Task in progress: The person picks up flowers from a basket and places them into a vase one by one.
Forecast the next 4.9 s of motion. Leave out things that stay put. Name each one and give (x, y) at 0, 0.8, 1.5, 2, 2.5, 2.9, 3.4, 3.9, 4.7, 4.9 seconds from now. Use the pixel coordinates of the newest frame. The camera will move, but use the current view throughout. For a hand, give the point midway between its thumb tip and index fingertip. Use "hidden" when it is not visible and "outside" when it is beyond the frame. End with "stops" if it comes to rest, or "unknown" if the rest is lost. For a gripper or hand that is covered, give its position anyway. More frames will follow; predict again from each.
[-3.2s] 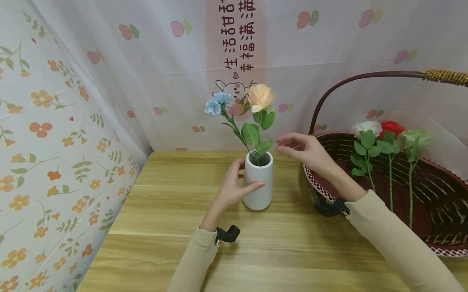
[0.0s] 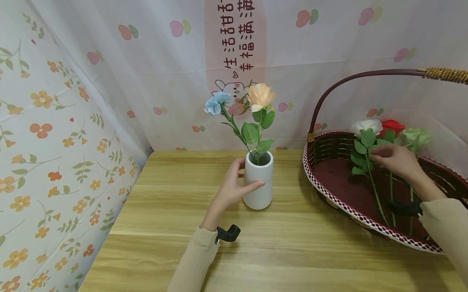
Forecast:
white rose: (367, 152) (367, 151) (368, 150) (371, 140) (377, 128) (379, 121) (374, 118) (375, 116) (364, 137) (355, 137)
right hand: (376, 154) (374, 166) (373, 165) (374, 155) (380, 143) (378, 139) (371, 138) (375, 136) (354, 157) (346, 157)

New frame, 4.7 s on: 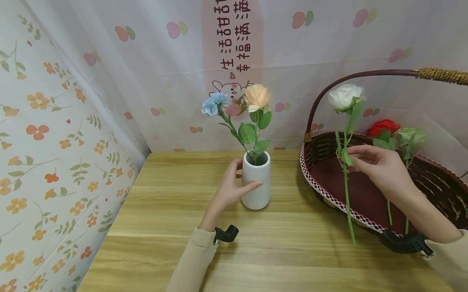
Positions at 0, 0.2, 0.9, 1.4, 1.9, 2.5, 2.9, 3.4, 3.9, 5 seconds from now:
white rose: (347, 135) (336, 135) (326, 100) (320, 85) (316, 71) (313, 65) (304, 67) (293, 84) (287, 97) (282, 111)
right hand: (350, 156) (342, 156) (325, 123) (316, 106) (306, 93) (301, 82) (292, 91) (284, 106) (280, 119) (272, 133)

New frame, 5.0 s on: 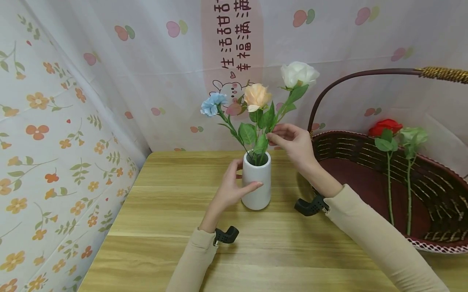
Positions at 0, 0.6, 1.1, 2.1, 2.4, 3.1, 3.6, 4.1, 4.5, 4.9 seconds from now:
white rose: (282, 110) (277, 116) (274, 120) stops
right hand: (272, 133) (267, 140) (266, 144) (269, 144) (270, 144) (283, 145) (300, 143) (335, 133) (356, 127) (378, 130)

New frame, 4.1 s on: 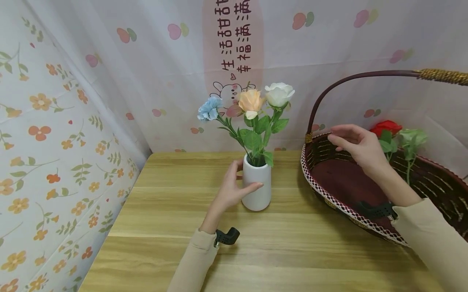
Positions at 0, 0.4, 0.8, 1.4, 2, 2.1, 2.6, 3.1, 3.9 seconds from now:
right hand: (334, 134) (355, 128) (378, 131) (390, 141) (396, 156) (395, 158) (395, 165) (394, 171) (389, 171)

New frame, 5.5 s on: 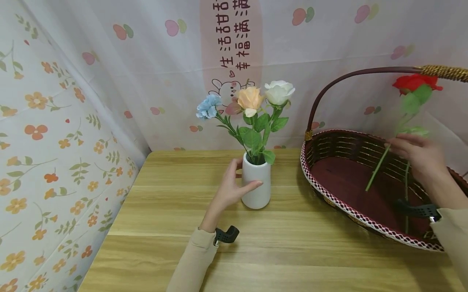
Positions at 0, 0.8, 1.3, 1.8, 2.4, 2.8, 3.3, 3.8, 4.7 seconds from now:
red rose: (404, 119) (392, 116) (369, 124) (350, 137) (332, 141) (327, 129) (339, 95) (337, 78) (326, 74)
right hand: (395, 136) (385, 135) (365, 149) (350, 163) (332, 170) (326, 160) (328, 130) (322, 111) (304, 103)

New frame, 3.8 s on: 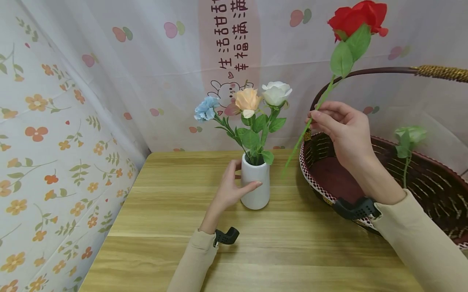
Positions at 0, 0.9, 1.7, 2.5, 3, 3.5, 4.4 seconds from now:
red rose: (333, 79) (323, 74) (300, 100) (295, 117) (292, 122) (287, 124) (282, 127)
right hand: (319, 111) (301, 104) (284, 128) (277, 145) (273, 149) (271, 151) (270, 153)

